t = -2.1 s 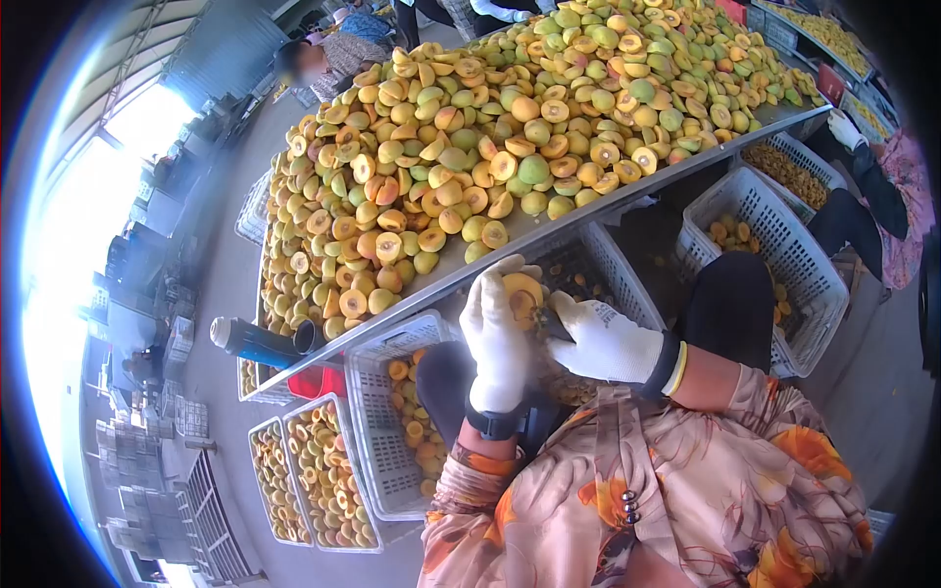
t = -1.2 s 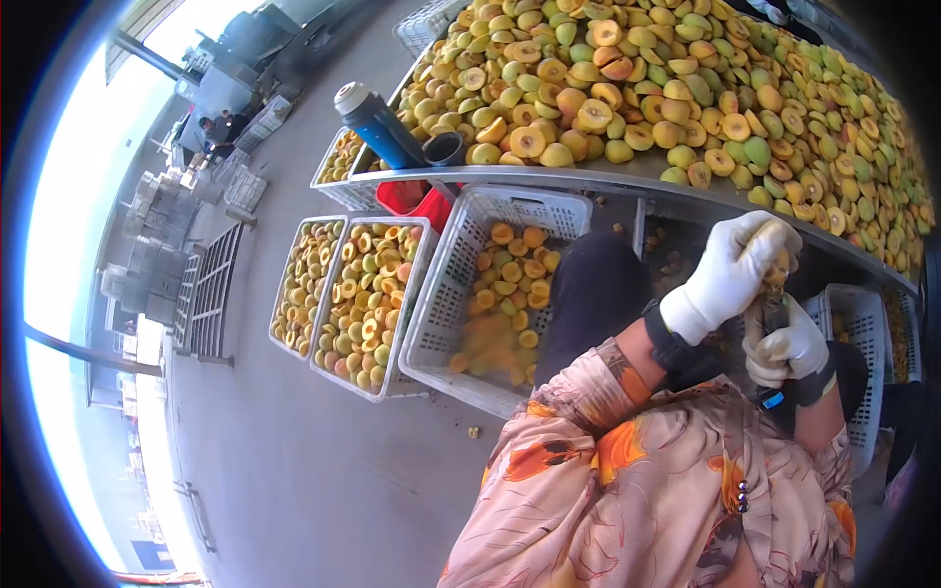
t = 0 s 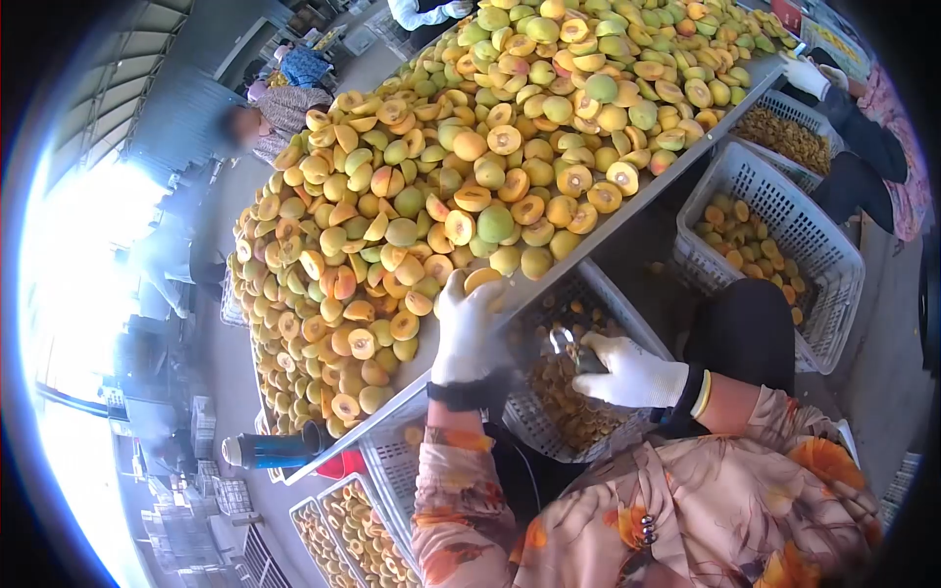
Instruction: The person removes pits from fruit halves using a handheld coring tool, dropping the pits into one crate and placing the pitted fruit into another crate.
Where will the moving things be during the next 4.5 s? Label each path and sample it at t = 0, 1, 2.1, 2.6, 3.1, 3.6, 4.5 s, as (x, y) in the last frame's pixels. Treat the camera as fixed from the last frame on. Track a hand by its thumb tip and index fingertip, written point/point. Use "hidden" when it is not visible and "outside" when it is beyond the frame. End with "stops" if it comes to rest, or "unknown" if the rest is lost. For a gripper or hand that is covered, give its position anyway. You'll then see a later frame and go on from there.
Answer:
metal coring tool: (573, 350) (561, 448) (577, 449) (577, 438) (581, 436) (574, 447) (563, 389)
yellow peach half: (484, 282) (520, 440) (547, 439) (549, 420) (571, 418) (555, 421) hidden
left hand: (493, 275)/(490, 270) (477, 444)/(504, 403) (494, 447)/(524, 390) (495, 424)/(526, 372) (519, 418)/(556, 368) (515, 402)/(568, 380) (392, 401)/(375, 394)
right hand: (580, 380)/(582, 357) (562, 470)/(558, 437) (571, 468)/(572, 450) (572, 463)/(558, 443) (571, 474)/(542, 437) (584, 494)/(591, 484) (581, 404)/(583, 389)

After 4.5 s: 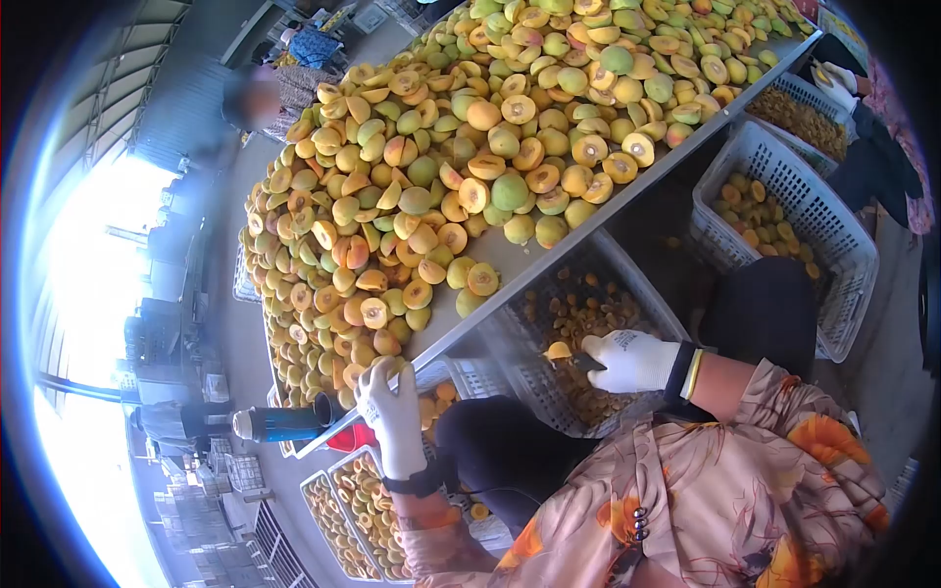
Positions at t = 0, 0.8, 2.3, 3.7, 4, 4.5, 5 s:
metal coring tool: (576, 359) (555, 339) (594, 388) (586, 414) (588, 385) (585, 375) (571, 350)
yellow-green peach half: (482, 278) (487, 318) (593, 383) (565, 389) hidden hidden hidden
yellow-green peach half: hidden hidden hidden hidden hidden (423, 296) (435, 331)
left hand: (403, 369)/(387, 361) (481, 314)/(481, 291) (577, 371)/(581, 335) (517, 362)/(588, 354) (410, 385)/(418, 391) (430, 300)/(410, 296) (434, 323)/(436, 310)
right hand: (594, 375)/(596, 360) (562, 376)/(565, 347) (601, 437)/(576, 403) (602, 461)/(597, 455) (612, 408)/(608, 389) (600, 386)/(606, 373) (580, 383)/(575, 354)

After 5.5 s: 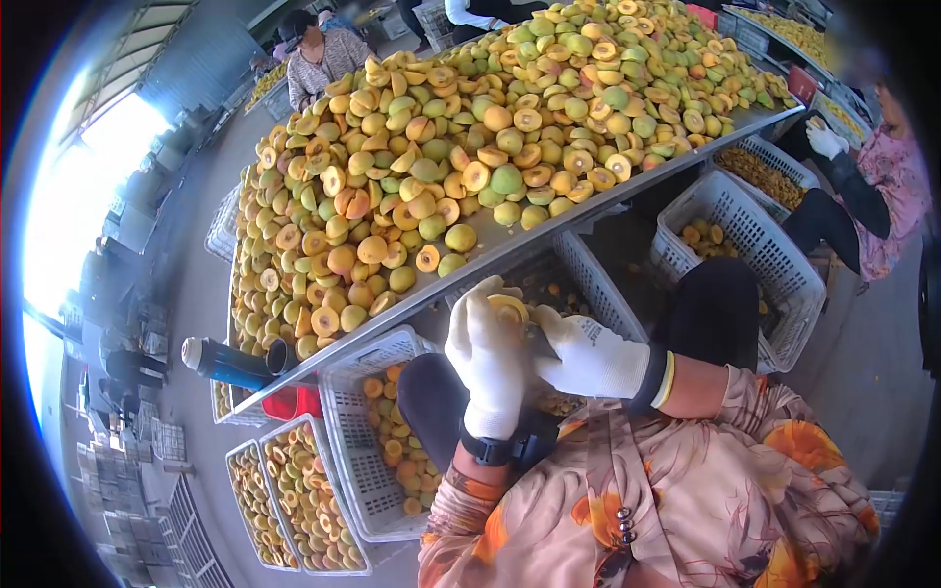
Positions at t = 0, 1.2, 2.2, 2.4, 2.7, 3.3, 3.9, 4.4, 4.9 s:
metal coring tool: (535, 338) (566, 328) (566, 334) (548, 319) (564, 310) (620, 322) (582, 305) (575, 319) (557, 311)
yellow-green peach half: (507, 310) (561, 283) hidden hidden hidden hidden hidden hidden hidden
yellow peach half: (460, 237) (460, 237) (460, 237) (460, 237) (464, 235) (499, 216) (558, 265) (557, 273) (552, 260)
left hand: (472, 296)/(497, 283) (553, 260)/(556, 258) (386, 339)/(374, 337) (402, 289)/(392, 280) (475, 251)/(456, 223) (475, 207)/(496, 196) (529, 252)/(554, 248) (525, 241)/(543, 243) (521, 232)/(540, 233)
right hand: (535, 358)/(539, 344) (573, 369)/(569, 362) (588, 342)/(584, 334) (559, 332)/(562, 319) (575, 327)/(577, 313) (634, 334)/(621, 317) (570, 317)/(579, 305) (563, 328)/(570, 314) (551, 334)/(548, 312)

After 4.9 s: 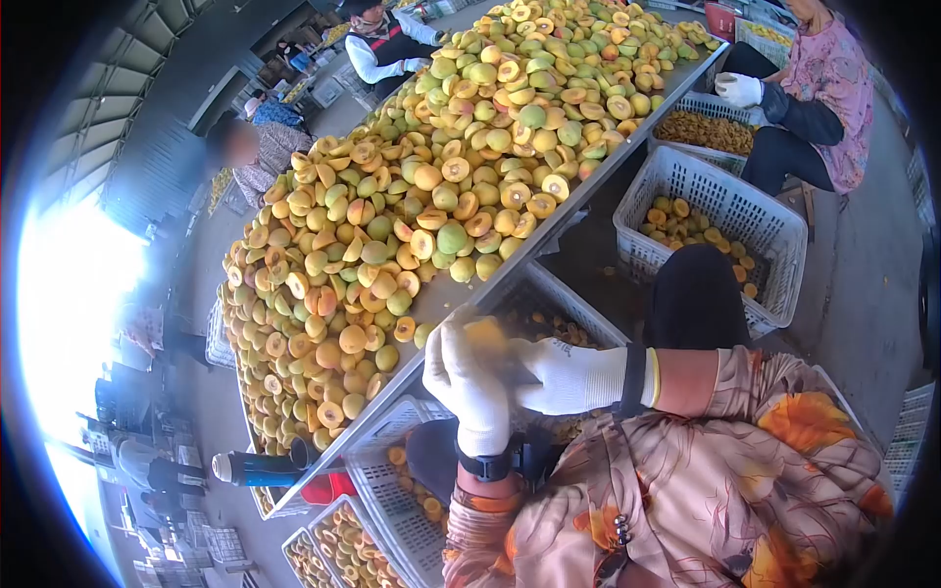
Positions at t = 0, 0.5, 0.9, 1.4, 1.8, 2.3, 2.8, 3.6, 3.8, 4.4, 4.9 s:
metal coring tool: (513, 370) (511, 364) (516, 371) (521, 362) (507, 424) (558, 355) (603, 342) (517, 349) (503, 378) (501, 398) (500, 383)
yellow peach half: (484, 337) (480, 332) (496, 324) (495, 326) (448, 358) hidden hidden hidden hidden hidden hidden
large orange peach half: (351, 338) (351, 338) (351, 338) (351, 338) (351, 338) (351, 338) (345, 336) (423, 358) (452, 369) (458, 384) (451, 359)
left hand: (443, 325)/(469, 312) (442, 324)/(465, 309) (466, 314)/(481, 297) (455, 305)/(500, 295) (396, 343)/(449, 328) (376, 464)/(372, 467) (369, 341)/(346, 320) (379, 353)/(409, 328) (411, 361)/(435, 335) (424, 382)/(438, 353) (419, 365)/(436, 336)
right hand: (512, 394)/(505, 373) (510, 388)/(505, 378) (511, 393)/(496, 375) (517, 404)/(522, 400) (530, 453)/(522, 441) (572, 368)/(565, 335) (613, 356)/(601, 334) (529, 376)/(533, 350) (506, 402)/(510, 371) (501, 409)/(501, 395) (496, 396)/(496, 379)

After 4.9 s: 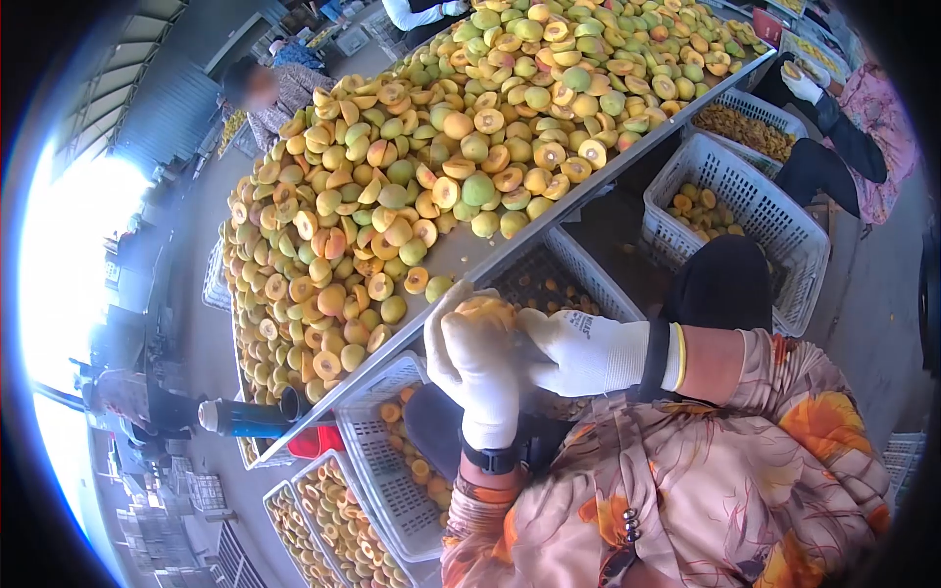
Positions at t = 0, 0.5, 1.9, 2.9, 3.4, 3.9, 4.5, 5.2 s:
metal coring tool: (528, 348) (536, 341) (540, 326) (534, 375) (536, 351) (543, 335) (500, 333) (533, 376)
yellow peach half: hidden hidden (389, 299) (500, 345) (427, 351) hidden hidden hidden
small orange peach half: (416, 279) (416, 279) (416, 279) (416, 279) (416, 279) (416, 277) (458, 301) (498, 346)
left hand: (448, 318)/(465, 288) (470, 303)/(484, 267) (405, 299)/(384, 291) (462, 336)/(492, 313) (404, 329)/(425, 323) (418, 277)/(403, 270) (435, 288)/(452, 275) (454, 335)/(484, 310)
right hand: (522, 363)/(523, 343) (532, 369)/(525, 349) (553, 342)/(558, 330) (529, 405)/(524, 382) (565, 393)/(572, 393) (554, 348)/(556, 334) (507, 352)/(506, 332) (532, 413)/(511, 383)

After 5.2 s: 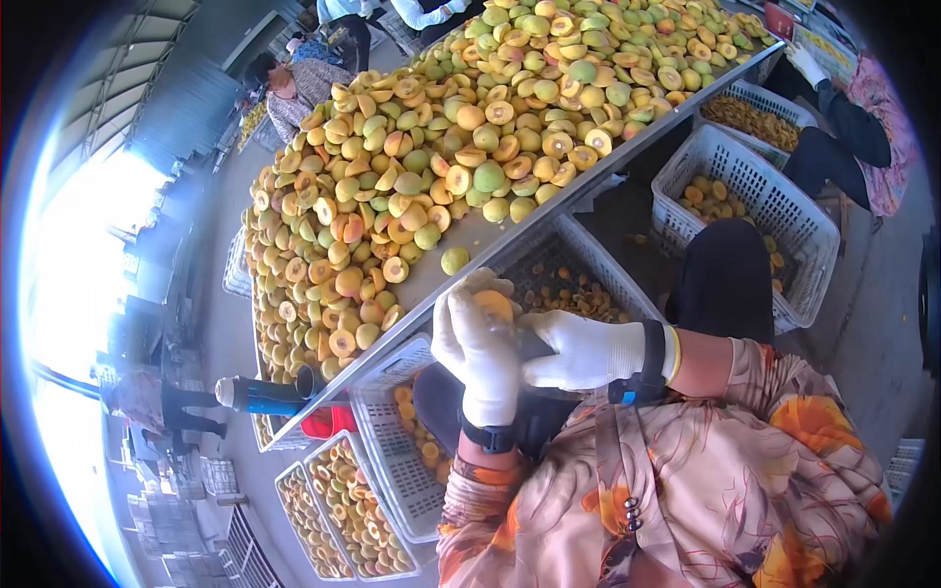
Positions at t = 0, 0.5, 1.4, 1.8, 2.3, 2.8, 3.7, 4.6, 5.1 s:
metal coring tool: (529, 343) (529, 337) (549, 310) (540, 296) (510, 285) (526, 318) (527, 321) (530, 313) (534, 314)
green-skinned peach half: (454, 260) (454, 260) (454, 260) (452, 248) (475, 270) (488, 297) (497, 290) (502, 279) (507, 279)
left hand: (452, 294)/(482, 277) (458, 281)/(509, 272) (389, 355)/(381, 354) (460, 251)/(444, 237) (439, 274)/(472, 237) (454, 285)/(476, 265) (457, 272)/(487, 261) (474, 260)/(494, 256) (469, 258)/(513, 251)
right hand: (527, 378)/(509, 350) (536, 379)/(548, 378) (561, 316)/(565, 307) (545, 307)/(553, 295) (516, 308)/(518, 283) (525, 332)/(531, 311) (526, 342)/(521, 325) (534, 333)/(534, 332) (540, 350)/(566, 345)

